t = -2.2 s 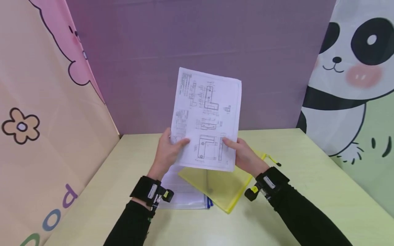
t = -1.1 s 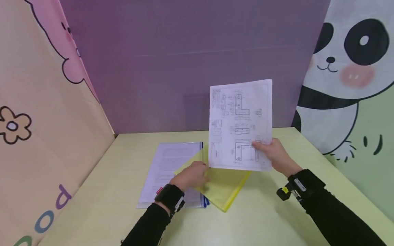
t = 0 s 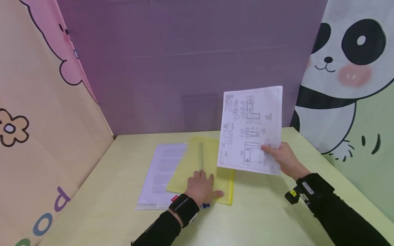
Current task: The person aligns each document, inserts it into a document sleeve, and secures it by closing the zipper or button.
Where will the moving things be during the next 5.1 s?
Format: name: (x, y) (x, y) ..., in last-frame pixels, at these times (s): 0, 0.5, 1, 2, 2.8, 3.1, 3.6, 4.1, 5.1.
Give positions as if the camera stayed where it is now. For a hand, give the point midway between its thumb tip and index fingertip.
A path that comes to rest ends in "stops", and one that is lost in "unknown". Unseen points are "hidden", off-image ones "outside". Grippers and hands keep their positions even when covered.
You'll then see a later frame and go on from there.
white technical drawing document: (251, 131) (257, 131) (259, 129) (266, 132) (259, 142) (257, 146) (252, 159) (252, 165) (242, 164)
left hand: (218, 184) (219, 185) (226, 185) (227, 173) (228, 171) (225, 180) (226, 185) stops
right hand: (262, 141) (267, 141) (270, 140) (276, 145) (270, 152) (268, 155) (262, 168) (264, 173) (251, 172)

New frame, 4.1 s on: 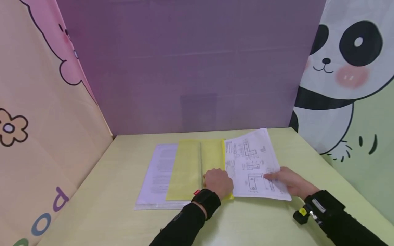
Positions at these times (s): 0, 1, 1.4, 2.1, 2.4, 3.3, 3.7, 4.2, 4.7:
white technical drawing document: (251, 165) (241, 164) (237, 164) (235, 166) (234, 164) (224, 166) (219, 167) (219, 166) (214, 167)
right hand: (262, 173) (250, 172) (247, 172) (256, 172) (254, 172) (243, 175) (240, 176) (243, 177) (238, 175)

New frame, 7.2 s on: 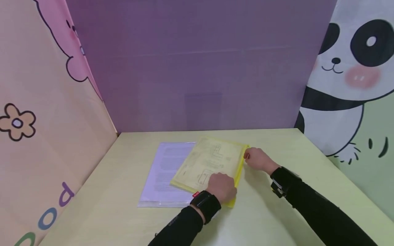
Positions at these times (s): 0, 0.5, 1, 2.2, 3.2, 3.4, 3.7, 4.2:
white technical drawing document: (211, 168) (220, 167) stops
yellow zippered document sleeve: (212, 169) (220, 167) stops
right hand: (247, 160) (260, 156) (266, 158) (268, 160) (267, 162) (265, 164) (264, 166) (264, 167)

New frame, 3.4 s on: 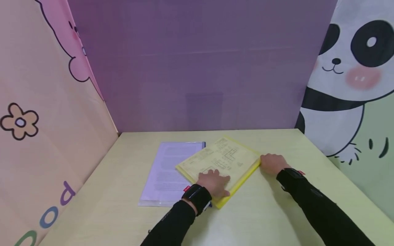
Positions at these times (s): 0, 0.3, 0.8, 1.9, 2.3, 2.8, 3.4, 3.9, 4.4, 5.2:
white technical drawing document: (220, 166) (221, 166) (221, 167) (221, 167) (220, 167) (220, 166) (216, 169) (212, 171) stops
yellow zippered document sleeve: (221, 167) (221, 167) (221, 167) (221, 168) (221, 168) (221, 167) (217, 170) stops
right hand: (266, 164) (264, 166) (264, 167) (258, 173) (256, 174) (251, 178) (250, 175) (246, 169) (243, 165) (245, 169)

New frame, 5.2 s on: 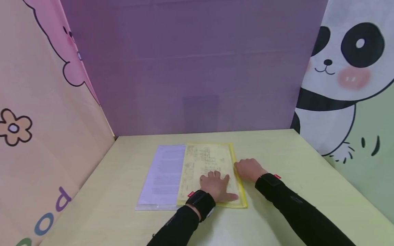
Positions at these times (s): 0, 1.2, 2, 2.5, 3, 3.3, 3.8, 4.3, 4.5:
white technical drawing document: (209, 173) (209, 173) (209, 173) (209, 173) (209, 173) (209, 172) (207, 173) (205, 165) (206, 162)
yellow zippered document sleeve: (211, 173) (211, 173) (211, 173) (211, 173) (211, 173) (211, 172) (209, 173) (207, 165) (207, 162)
left hand: (234, 186) (234, 186) (234, 185) (234, 185) (234, 186) (234, 187) (231, 190) (226, 180) (225, 177)
right hand: (241, 170) (242, 175) (243, 182) (244, 185) (245, 192) (245, 192) (245, 189) (242, 179) (241, 177)

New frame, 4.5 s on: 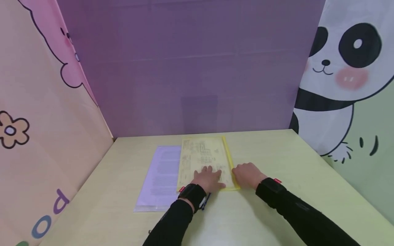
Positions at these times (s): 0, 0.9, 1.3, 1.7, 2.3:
right hand: (240, 178) (239, 176) (241, 179) (242, 184) (243, 187)

